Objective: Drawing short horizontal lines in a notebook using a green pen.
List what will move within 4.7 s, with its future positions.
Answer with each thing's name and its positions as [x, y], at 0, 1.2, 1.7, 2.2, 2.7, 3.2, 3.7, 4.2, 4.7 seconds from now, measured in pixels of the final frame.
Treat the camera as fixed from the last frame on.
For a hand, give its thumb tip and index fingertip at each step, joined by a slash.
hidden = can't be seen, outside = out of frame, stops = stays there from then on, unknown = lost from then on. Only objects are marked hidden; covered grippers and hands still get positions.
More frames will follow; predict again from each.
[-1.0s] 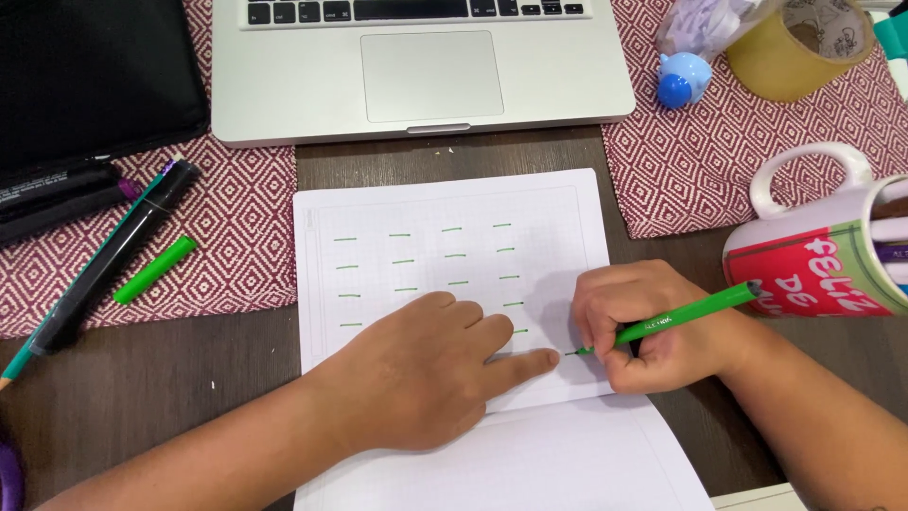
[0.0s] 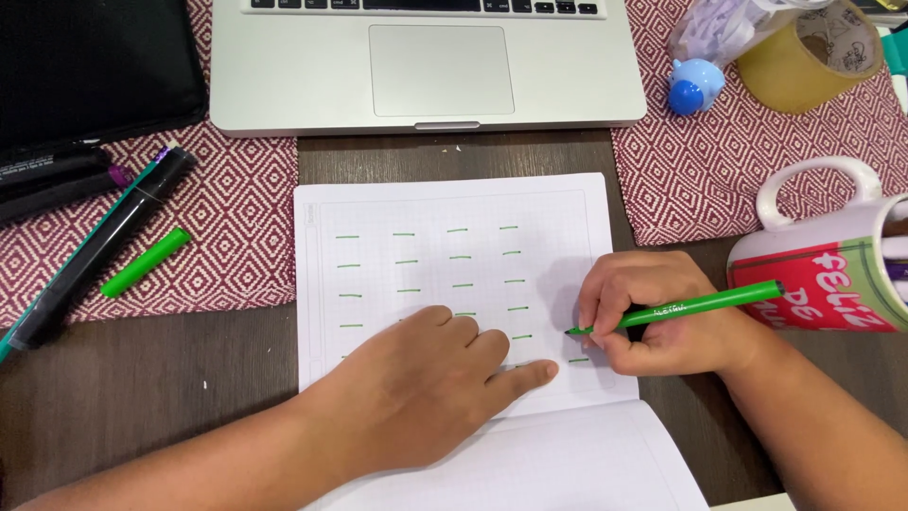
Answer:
green felt-tip pen: [674, 309] [677, 295] [686, 256] [664, 258] [675, 256] [666, 240] [663, 243] [678, 221] [654, 225]
left hand: [492, 390]/[544, 359] [493, 393]/[545, 365] [489, 402]/[546, 368] [499, 413]/[542, 371] stops
right hand: [601, 347]/[617, 335] [593, 327]/[614, 316] [603, 299]/[621, 290] [585, 297]/[604, 288] [600, 293]/[612, 282] [588, 271]/[603, 259] [587, 267]/[603, 259] [597, 247]/[609, 230] [578, 248]/[589, 232]

